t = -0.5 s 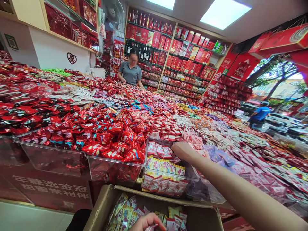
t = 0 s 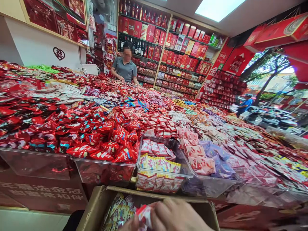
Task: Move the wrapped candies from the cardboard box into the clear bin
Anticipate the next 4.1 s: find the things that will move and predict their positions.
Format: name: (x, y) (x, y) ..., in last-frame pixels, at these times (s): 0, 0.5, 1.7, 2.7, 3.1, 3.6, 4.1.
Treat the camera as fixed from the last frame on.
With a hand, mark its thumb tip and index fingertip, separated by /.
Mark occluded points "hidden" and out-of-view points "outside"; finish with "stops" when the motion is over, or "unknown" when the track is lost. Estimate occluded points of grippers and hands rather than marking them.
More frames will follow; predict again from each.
red and white candy packet: hidden (139, 218) (139, 218) (141, 219) (141, 219) (144, 219) (152, 215)

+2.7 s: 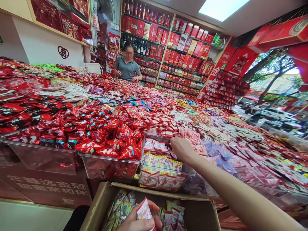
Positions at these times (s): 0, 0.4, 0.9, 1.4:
red and white candy packet: (145, 213) (145, 213) (148, 212) (156, 209)
left hand: (154, 221)/(157, 211) (154, 221)/(157, 212) (155, 224)/(156, 199) (162, 226)/(160, 203)
right hand: (174, 145)/(173, 146) (174, 152)/(172, 152) (170, 156)/(169, 156) (160, 215)/(162, 209)

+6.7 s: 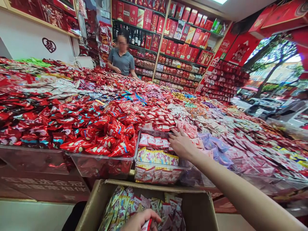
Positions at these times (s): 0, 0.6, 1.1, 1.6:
red and white candy packet: (147, 225) (138, 219) (146, 218) (153, 200)
left hand: outside/(161, 225) (145, 197)/(154, 194) (142, 193)/(157, 198) (147, 203)/(160, 208)
right hand: (170, 145)/(170, 142) (169, 175)/(166, 172) (148, 225)/(152, 230) (165, 207)/(160, 209)

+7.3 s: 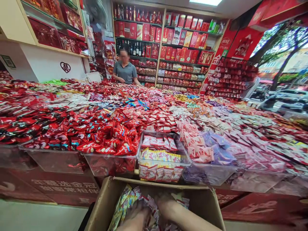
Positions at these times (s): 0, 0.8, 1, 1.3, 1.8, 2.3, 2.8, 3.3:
yellow cartoon candy packet: hidden (150, 207) (151, 200) (151, 200) (166, 206) (165, 205) (166, 205) (163, 225)
bunch of yellow and pink candy packets: hidden hidden hidden outside (146, 221) (147, 221) (147, 219) (149, 223)
left hand: outside/(150, 214) (150, 219)/(148, 195) (158, 207)/(155, 192) (157, 200)/(165, 215) (159, 203)/(156, 196) (162, 202)/(160, 199) (162, 205)/(159, 200) (162, 209)/(163, 203)
right hand: (164, 225)/(156, 202) (158, 215)/(153, 211) (159, 211)/(160, 210) (159, 218)/(160, 211) (171, 197)/(171, 200) (171, 202)/(172, 197) (171, 202)/(171, 188) (165, 210)/(165, 202)

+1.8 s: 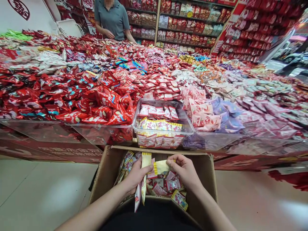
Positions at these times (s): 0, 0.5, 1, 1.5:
yellow cartoon candy packet: (162, 167) (161, 167) (162, 167) (158, 182)
left hand: (156, 165)/(153, 160) (158, 165)/(156, 162) (158, 168)/(156, 163) (158, 172)/(159, 165)
right hand: (167, 161)/(167, 163) (167, 166)/(168, 161) (167, 166)/(168, 154) (161, 172)/(161, 165)

